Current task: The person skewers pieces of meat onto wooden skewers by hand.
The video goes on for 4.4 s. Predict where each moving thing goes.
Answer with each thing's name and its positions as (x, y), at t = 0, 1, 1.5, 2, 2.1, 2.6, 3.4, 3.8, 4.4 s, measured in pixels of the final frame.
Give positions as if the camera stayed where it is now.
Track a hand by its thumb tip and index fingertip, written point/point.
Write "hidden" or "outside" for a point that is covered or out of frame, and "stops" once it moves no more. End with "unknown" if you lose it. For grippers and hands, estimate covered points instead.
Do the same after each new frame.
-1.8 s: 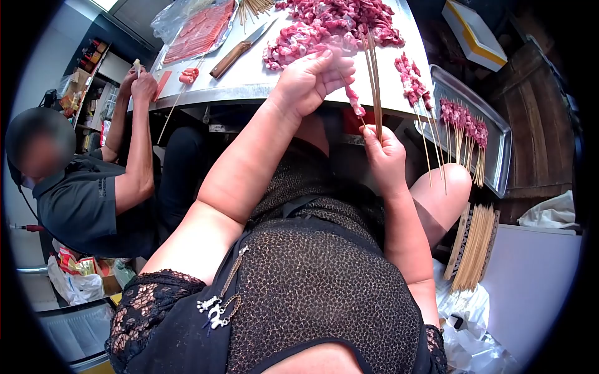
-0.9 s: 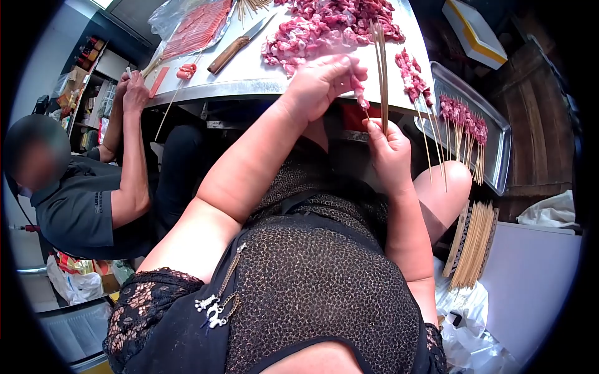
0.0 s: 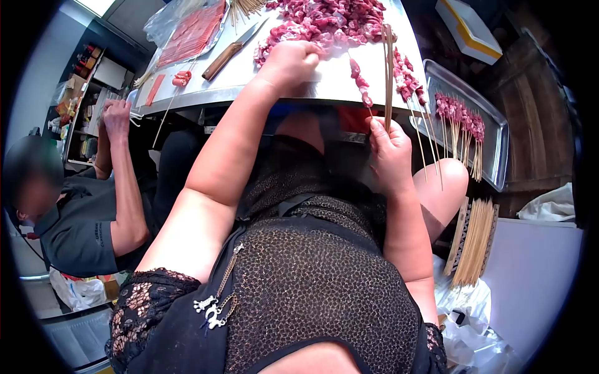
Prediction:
bundle of bare wooden skewers: (388, 80) (384, 82) (375, 84) (376, 84) (377, 86) (382, 83) (354, 99) (375, 89) (389, 41)
wooden meat skewer: (361, 88) (358, 88) (351, 92) (351, 93) (352, 93) (358, 93) (341, 109) (356, 106) (399, 79)
piece of raw meat: (355, 69) (351, 72) (343, 77) (343, 79) (345, 79) hidden hidden hidden hidden
piece of raw meat: hidden hidden (332, 48) (332, 48) (334, 49) (349, 74) hidden hidden hidden
left hand: (318, 57)/(322, 55) (327, 61)/(319, 57) (323, 48)/(335, 45) (323, 45)/(335, 43) (325, 46)/(336, 45) (339, 59)/(350, 59) (319, 62)/(331, 65) (315, 53)/(349, 61) (304, 75)/(301, 72)
right hand: (374, 123)/(368, 121) (370, 124)/(364, 123) (365, 127)/(359, 126) (365, 129)/(361, 128) (367, 128)/(361, 127) (370, 126)/(365, 125) (349, 148)/(345, 137) (358, 142)/(356, 130) (401, 100)/(405, 89)

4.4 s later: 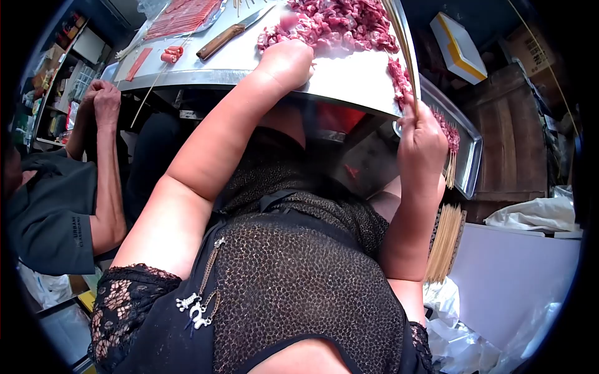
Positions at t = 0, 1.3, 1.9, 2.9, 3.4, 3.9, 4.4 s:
bundle of bare wooden skewers: (406, 54) (380, 94) (377, 93) (394, 92) (391, 93) (393, 93) (333, 65)
wooden meat skewer: (401, 89) (407, 99) (407, 99) hidden hidden hidden hidden
wooden meat skewer: hidden (348, 87) (345, 88) (364, 85) (362, 86) (365, 84) (329, 77)
piece of raw meat: hidden (330, 44) (334, 55) (363, 83) (362, 85) (366, 83) (328, 77)
piece of raw meat: hidden hidden hidden hidden (330, 5) (336, 13) (281, 61)
left hand: (309, 68)/(304, 65) (327, 42)/(336, 43) (333, 54)/(343, 56) (312, 38)/(306, 37) (327, 6)/(329, 4) (336, 14)/(333, 14) (281, 57)/(285, 56)
right hand: (408, 110)/(411, 100) (368, 132)/(365, 122) (362, 130)/(359, 122) (373, 123)/(370, 114) (373, 124)/(367, 115) (374, 125)/(369, 116) (362, 103)/(360, 102)

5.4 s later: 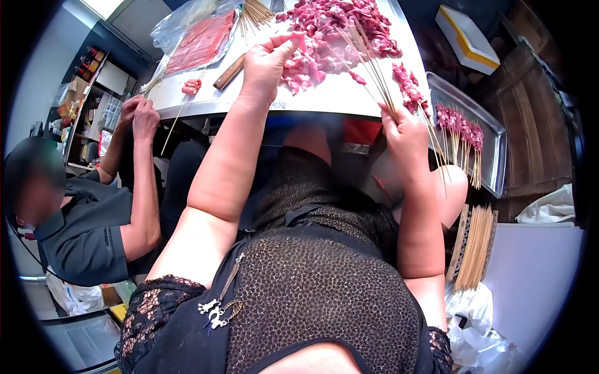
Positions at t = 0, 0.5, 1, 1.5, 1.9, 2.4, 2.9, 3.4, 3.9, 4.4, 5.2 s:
bundle of bare wooden skewers: (377, 75) (380, 82) (378, 86) (379, 80) (385, 93) (391, 101) (400, 83) (397, 98) (399, 91) (409, 85) (411, 83)
wooden meat skewer: (358, 79) (349, 83) (348, 84) (354, 80) (351, 88) (359, 87) (371, 76) (359, 81) (365, 70) (373, 65) (378, 67)
piece of raw meat: (358, 79) (348, 82) (348, 84) (355, 78) (354, 92) (361, 93) (369, 74) (359, 80) (365, 70) (373, 65) (379, 71)
piece of raw meat: (298, 39) (323, 37) (339, 49) (344, 50) (335, 49) (352, 54) hidden hidden hidden hidden hidden
left hand: (296, 38)/(296, 36) (321, 41)/(322, 38) (337, 50)/(341, 48) (346, 50)/(348, 48) (331, 45)/(333, 41) (339, 46)/(352, 48) (357, 51)/(358, 44) (338, 87)/(338, 79) (353, 94)/(359, 79) (349, 108)/(368, 88) (311, 84)/(298, 75)
right hand: (383, 113)/(381, 106) (373, 122)/(369, 114) (365, 125)/(358, 116) (363, 111)/(356, 104) (372, 132)/(366, 122) (374, 135)/(370, 124) (384, 116)/(376, 105) (375, 124)/(366, 113) (375, 114)/(366, 103) (383, 108)/(377, 96) (386, 114)/(379, 103)

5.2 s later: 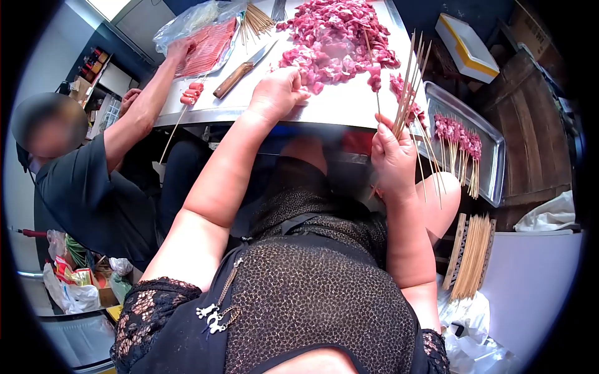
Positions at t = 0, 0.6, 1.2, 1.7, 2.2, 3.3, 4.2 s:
bundle of bare wooden skewers: (407, 95) (408, 106) (379, 108) (376, 109) (373, 109) (367, 117) (402, 104)
wooden meat skewer: (374, 79) (378, 90) (347, 104) (346, 105) (342, 105) (342, 101) (372, 93)
piece of raw meat: (375, 83) (378, 94) (350, 109) (348, 111) (345, 111) hidden (374, 101)
piece of raw meat: hidden hidden (322, 56) (325, 64) (329, 75) hidden (369, 78)
left hand: (309, 96)/(297, 87) (321, 79)/(314, 78) (319, 57)/(331, 57) (318, 60)/(330, 64) (322, 76)/(336, 74) (332, 62)/(349, 81) (306, 74)/(307, 70)
right hand: (382, 126)/(375, 115) (386, 133)/(380, 124) (367, 145)/(361, 135) (365, 147)/(361, 138) (360, 148)/(355, 139) (355, 146)/(348, 136) (382, 138)/(376, 129)

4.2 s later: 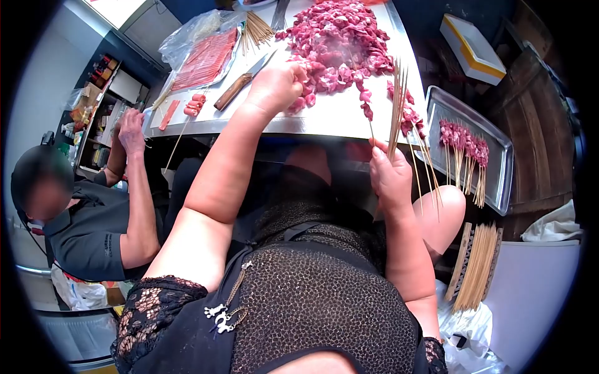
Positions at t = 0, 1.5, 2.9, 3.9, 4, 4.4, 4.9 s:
bundle of bare wooden skewers: (397, 114) (394, 115) (391, 116) (370, 121) (371, 122) (374, 120) (371, 124)
wooden meat skewer: (365, 104) (364, 104) (361, 107) (337, 115) (338, 116) (341, 114) (339, 119)
piece of raw meat: (368, 112) (367, 113) (364, 117) (345, 129) (346, 129) (347, 126) (347, 132)
piece of raw meat: (362, 88) (360, 87) (356, 92) (329, 104) (330, 103) hidden hidden
piece of raw meat: hidden (321, 55) (311, 59) (308, 69) (311, 69) (317, 82) (315, 82)
left hand: (299, 86)/(301, 81) (318, 60)/(321, 56) (307, 52)/(312, 50) (305, 69)/(306, 62) (308, 73)/(310, 64) (314, 87)/(324, 79) (306, 81)/(319, 78)
right hand: (375, 150)/(371, 141) (374, 150)/(369, 142) (374, 155)/(369, 146) (361, 162)/(356, 153) (361, 162)/(357, 154) (363, 162)/(359, 153) (365, 165)/(361, 157)

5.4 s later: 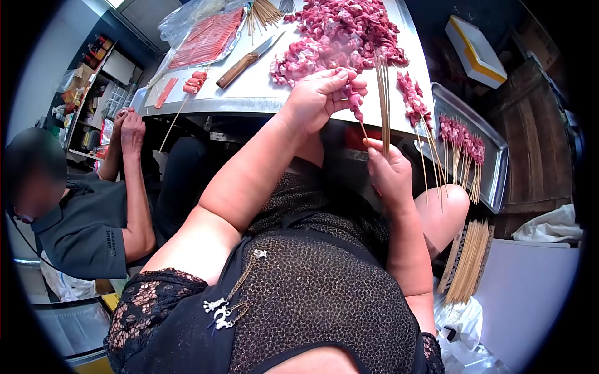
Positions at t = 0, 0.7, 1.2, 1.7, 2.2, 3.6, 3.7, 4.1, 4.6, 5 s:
bundle of bare wooden skewers: (385, 108) (368, 120) (388, 123) (408, 125) (435, 97) (406, 117) (401, 115) (384, 113) (383, 122) (384, 124)
wooden meat skewer: (356, 105) (344, 110) (360, 116) (377, 109) (404, 102) (413, 118) stops
wooden meat skewer: hidden hidden hidden hidden hidden (391, 109) (386, 109) (360, 109) (355, 117) (353, 114)
piece of raw meat: hidden hidden hidden hidden hidden hidden (338, 58) (341, 63) (343, 76) (337, 79)
left hand: (341, 74)/(353, 76) (335, 55)/(345, 66) (346, 65)/(360, 79) (357, 78)/(382, 89) (309, 86)/(302, 85) (319, 62)/(322, 58) (336, 61)/(333, 60) (332, 67)/(340, 65) (341, 75)/(349, 78) (332, 69)/(345, 77)
right hand: (371, 149)/(365, 141) (356, 161)/(351, 153) unknown

